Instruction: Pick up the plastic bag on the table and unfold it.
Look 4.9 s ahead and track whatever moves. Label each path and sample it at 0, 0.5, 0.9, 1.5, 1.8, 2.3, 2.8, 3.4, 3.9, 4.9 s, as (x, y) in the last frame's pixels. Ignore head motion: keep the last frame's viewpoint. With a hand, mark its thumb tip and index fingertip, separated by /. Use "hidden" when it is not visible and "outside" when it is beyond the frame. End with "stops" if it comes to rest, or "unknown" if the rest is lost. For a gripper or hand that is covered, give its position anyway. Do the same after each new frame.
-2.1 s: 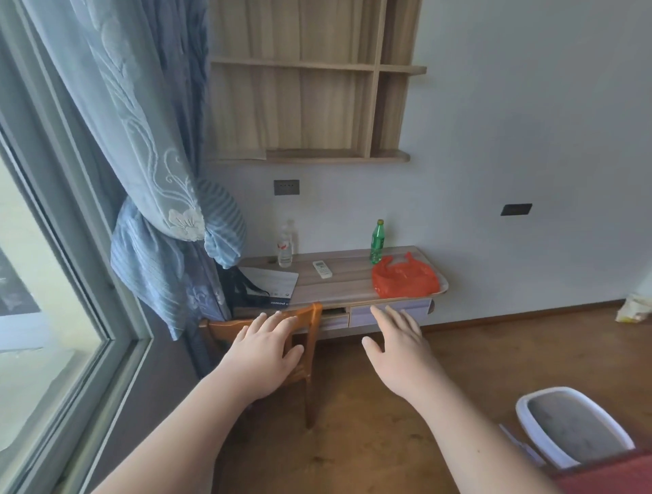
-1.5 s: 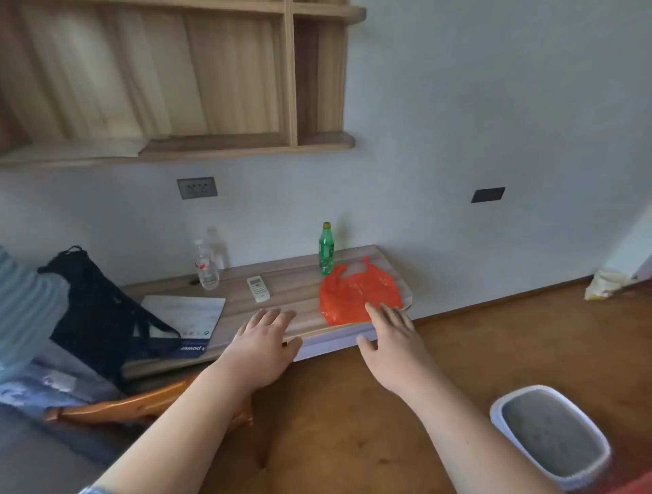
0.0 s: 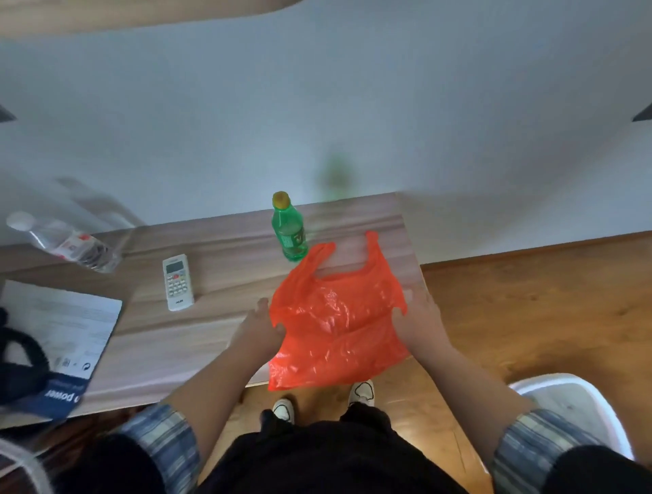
red plastic bag: (338, 324) (342, 333) (338, 304) (273, 306) (260, 301) (279, 328) (288, 316) (259, 277) (255, 278) (235, 277)
left hand: (278, 326)/(265, 301) (285, 330)/(279, 321) (258, 300)/(270, 294) (223, 304)/(215, 280) (210, 292)/(211, 303) (168, 324)/(190, 321) (212, 303)/(205, 309) (155, 258)/(155, 240) (176, 258)/(197, 241) (131, 244)/(147, 245)
right hand: (405, 315)/(404, 305) (391, 310)/(392, 305) (397, 304)/(391, 288) (336, 306)/(316, 303) (291, 316)/(307, 310) (373, 321)/(354, 329) (374, 307)/(363, 292) (336, 294)/(338, 280) (325, 236)/(323, 244) (313, 260)/(313, 256)

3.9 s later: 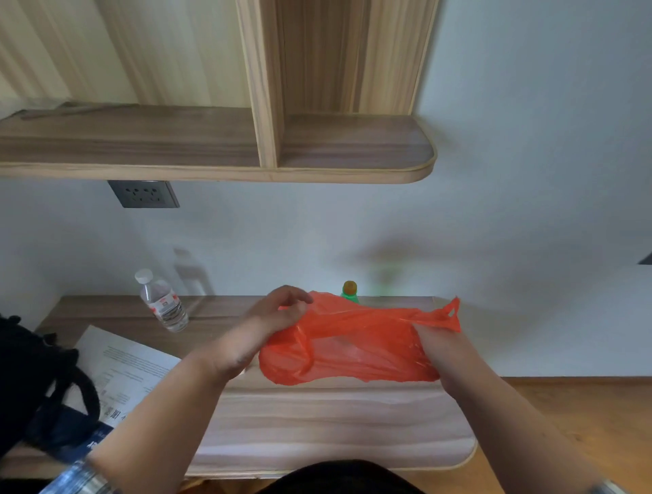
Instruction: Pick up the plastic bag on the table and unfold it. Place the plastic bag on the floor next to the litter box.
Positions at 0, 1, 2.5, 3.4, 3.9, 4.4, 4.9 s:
red plastic bag: (354, 341) (328, 342) (274, 365) (366, 417) outside outside outside
left hand: (307, 315)/(313, 306) (250, 303)/(261, 306) (206, 356)/(210, 356) (309, 369)/(314, 372) (555, 424)/(558, 449) outside outside
right hand: (401, 318)/(397, 325) (390, 336)/(385, 335) (350, 343)/(337, 344) (480, 444)/(466, 440) outside outside outside

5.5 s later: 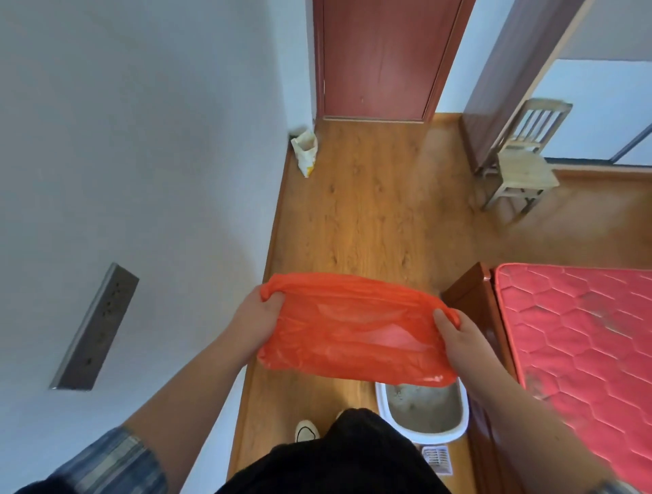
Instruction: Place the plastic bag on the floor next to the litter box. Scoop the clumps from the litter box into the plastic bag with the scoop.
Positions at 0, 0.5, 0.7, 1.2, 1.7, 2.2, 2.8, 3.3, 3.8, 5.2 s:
red plastic bag: (357, 328) (375, 222) (395, 199) (445, 176) (450, 197) (440, 248) (408, 281) (397, 291) (394, 297) (399, 318)
left hand: (277, 290)/(287, 289) (327, 173)/(328, 182) (360, 146)/(352, 164) (435, 147)/(428, 156) (463, 168)/(453, 178) (447, 209)/(438, 219) (411, 257)/(405, 256) (391, 274)/(393, 269) (385, 288)/(396, 286) (420, 400)/(431, 408)
right hand: (435, 307)/(428, 317) (433, 222)/(430, 230) (444, 212)/(447, 213) (482, 216)/(476, 221) (469, 243)/(463, 250) (463, 287)/(459, 291) (422, 303)/(421, 306) (405, 311)/(410, 315) (397, 309)/(402, 307) (403, 443)/(411, 447)

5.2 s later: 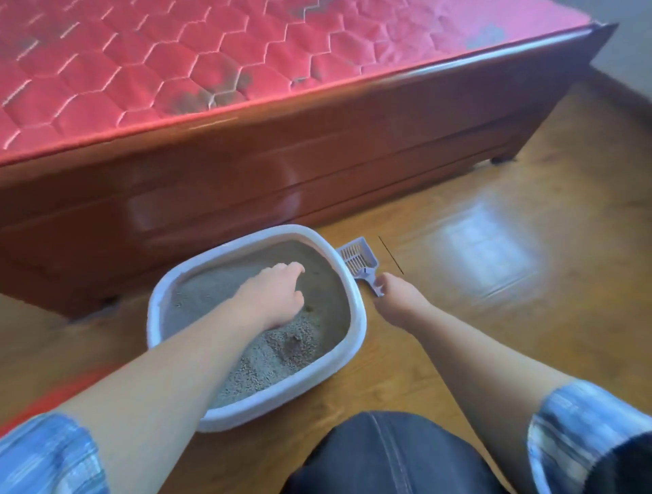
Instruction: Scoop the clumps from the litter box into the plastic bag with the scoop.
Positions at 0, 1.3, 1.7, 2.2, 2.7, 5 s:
gray slotted litter scoop: (362, 264) (310, 241) (241, 330) (233, 345) (212, 354) (203, 301)
left hand: (298, 288)/(301, 266) (188, 297)/(203, 276) (134, 342)/(144, 328) (129, 366)/(142, 362) (155, 370)/(146, 318) (133, 364)/(133, 352)
right hand: (382, 299)/(375, 285) (341, 252)/(355, 258) (252, 319)/(276, 311) (261, 325)/(270, 329) (221, 346)/(246, 345) (203, 298)/(225, 287)

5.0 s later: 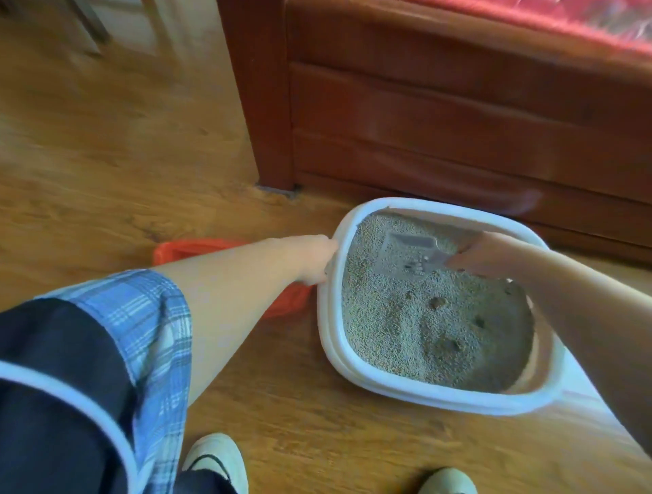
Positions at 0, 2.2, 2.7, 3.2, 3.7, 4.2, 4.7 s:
gray slotted litter scoop: (416, 257) (325, 223) (343, 217) (362, 211) (506, 307) (446, 309) (422, 299)
right hand: (427, 256)/(446, 257) (362, 226)/(373, 235) unknown

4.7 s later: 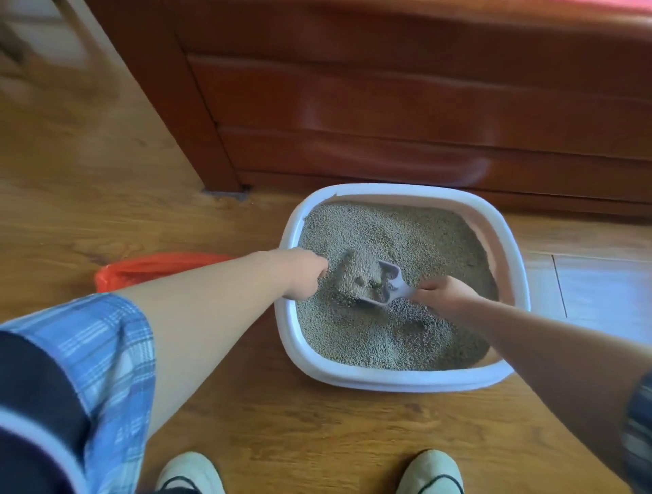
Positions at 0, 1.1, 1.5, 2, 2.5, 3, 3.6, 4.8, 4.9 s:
gray slotted litter scoop: (381, 284) (244, 255) (264, 231) (290, 199) (488, 287) (434, 328) (378, 295) (286, 231) (249, 234)
right hand: (407, 292)/(422, 308) (283, 249)/(299, 260) unknown

